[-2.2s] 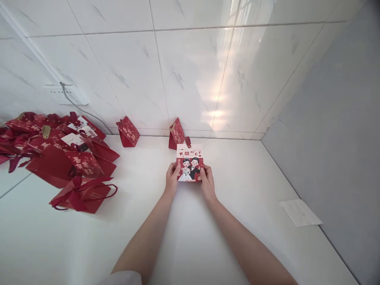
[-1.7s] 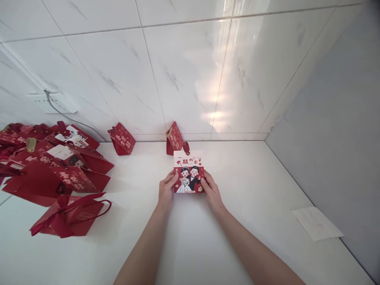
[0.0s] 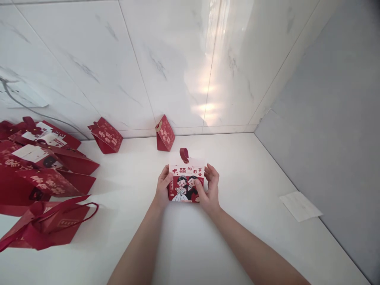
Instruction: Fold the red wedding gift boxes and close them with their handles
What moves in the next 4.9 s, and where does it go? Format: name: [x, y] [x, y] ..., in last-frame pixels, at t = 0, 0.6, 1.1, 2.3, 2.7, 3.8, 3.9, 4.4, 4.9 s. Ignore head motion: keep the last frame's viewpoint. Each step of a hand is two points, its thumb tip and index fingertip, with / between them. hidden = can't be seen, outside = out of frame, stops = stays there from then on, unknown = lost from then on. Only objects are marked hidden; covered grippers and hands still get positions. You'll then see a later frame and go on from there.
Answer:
red wedding gift box with cartoon couple: [186, 182] [185, 194] [187, 196] [190, 193] stops
left hand: [173, 172]/[174, 165] [182, 178]/[181, 169] [189, 185]/[192, 183] [189, 176]/[190, 180] [187, 177]/[188, 179] [183, 178]/[187, 178] [182, 178]/[185, 180] [182, 180]/[183, 183] [187, 184]/[185, 181]
right hand: [198, 180]/[207, 166] [193, 174]/[191, 172] [187, 178]/[186, 181] [196, 180]/[196, 177] [194, 177]/[200, 181] [197, 178]/[196, 184] [197, 178]/[197, 183] [197, 179]/[201, 184] [197, 180]/[193, 179]

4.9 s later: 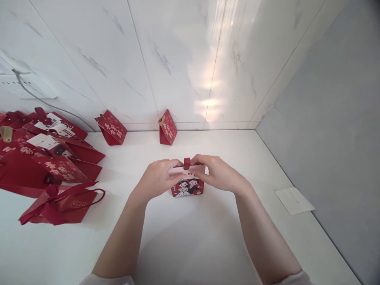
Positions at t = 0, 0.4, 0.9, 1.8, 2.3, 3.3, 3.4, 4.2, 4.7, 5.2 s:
red wedding gift box with cartoon couple: [188, 183] [188, 185] [189, 185] hidden hidden [191, 174] [190, 174] [196, 164] [195, 164] [193, 166]

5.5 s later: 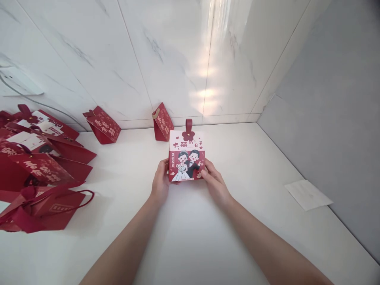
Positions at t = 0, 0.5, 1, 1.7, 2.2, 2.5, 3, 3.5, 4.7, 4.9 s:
red wedding gift box with cartoon couple: [186, 158] [181, 157] [182, 154] [190, 168] [189, 165] [189, 160] stops
left hand: [165, 163]/[172, 161] [170, 162]/[180, 162] [163, 161]/[173, 154] [174, 166]/[182, 165] [179, 170]/[181, 159] [183, 170]/[183, 159] [182, 168]/[181, 158] [181, 168]/[180, 157] [172, 163]/[179, 159] [171, 163]/[178, 161]
right hand: [204, 170]/[199, 158] [204, 168]/[197, 158] [204, 169]/[198, 157] [210, 163]/[195, 160] [207, 169]/[198, 157] [205, 166]/[199, 159] [204, 167]/[198, 159] [203, 167]/[198, 159] [202, 169]/[200, 157] [198, 174]/[198, 157]

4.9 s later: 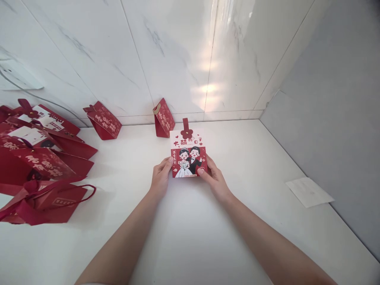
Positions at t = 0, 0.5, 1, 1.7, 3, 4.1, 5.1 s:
left hand: [172, 158]/[179, 157] [180, 165]/[185, 159] [184, 165]/[186, 160] [185, 165]/[186, 160] [190, 175]/[186, 158] [193, 180]/[190, 167] [180, 167]/[184, 171]
right hand: [198, 170]/[199, 153] [201, 165]/[195, 164] [201, 164]/[196, 160] [202, 164]/[198, 160] [195, 171]/[198, 158] [204, 172]/[204, 154] [200, 168]/[193, 158]

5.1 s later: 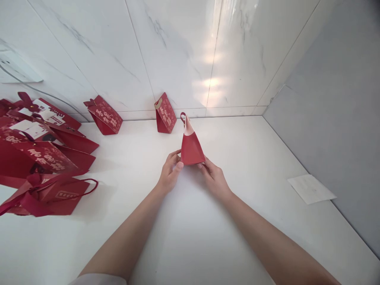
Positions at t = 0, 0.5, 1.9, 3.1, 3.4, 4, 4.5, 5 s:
left hand: [181, 162]/[185, 166] [184, 164]/[183, 172] [186, 166]/[183, 170] [185, 165]/[185, 168] [180, 162]/[184, 163] [179, 158]/[176, 156] [178, 155]/[182, 152] [177, 156]/[183, 156]
right hand: [201, 163]/[194, 154] [200, 165]/[194, 159] [205, 161]/[199, 148] [204, 161]/[198, 148] [205, 161]/[199, 151] [204, 162]/[203, 150] [208, 158]/[202, 148] [208, 157]/[202, 152]

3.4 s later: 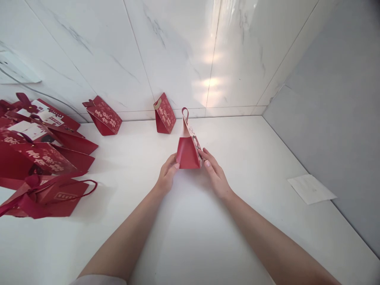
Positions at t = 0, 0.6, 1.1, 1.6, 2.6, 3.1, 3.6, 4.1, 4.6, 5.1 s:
left hand: [180, 163]/[184, 164] [179, 159]/[175, 156] [177, 156]/[182, 152] [177, 156]/[183, 156] [177, 156]/[182, 156] [176, 156]/[182, 155] [176, 156]/[183, 154] [177, 156]/[183, 156] [177, 156]/[182, 154] [179, 158]/[175, 151]
right hand: [205, 162]/[199, 151] [204, 162]/[202, 151] [207, 159]/[202, 148] [208, 157]/[202, 153] [207, 158]/[202, 153] [207, 157]/[202, 152] [207, 157]/[202, 152] [207, 157]/[202, 153] [209, 157]/[204, 159] [204, 160]/[207, 153]

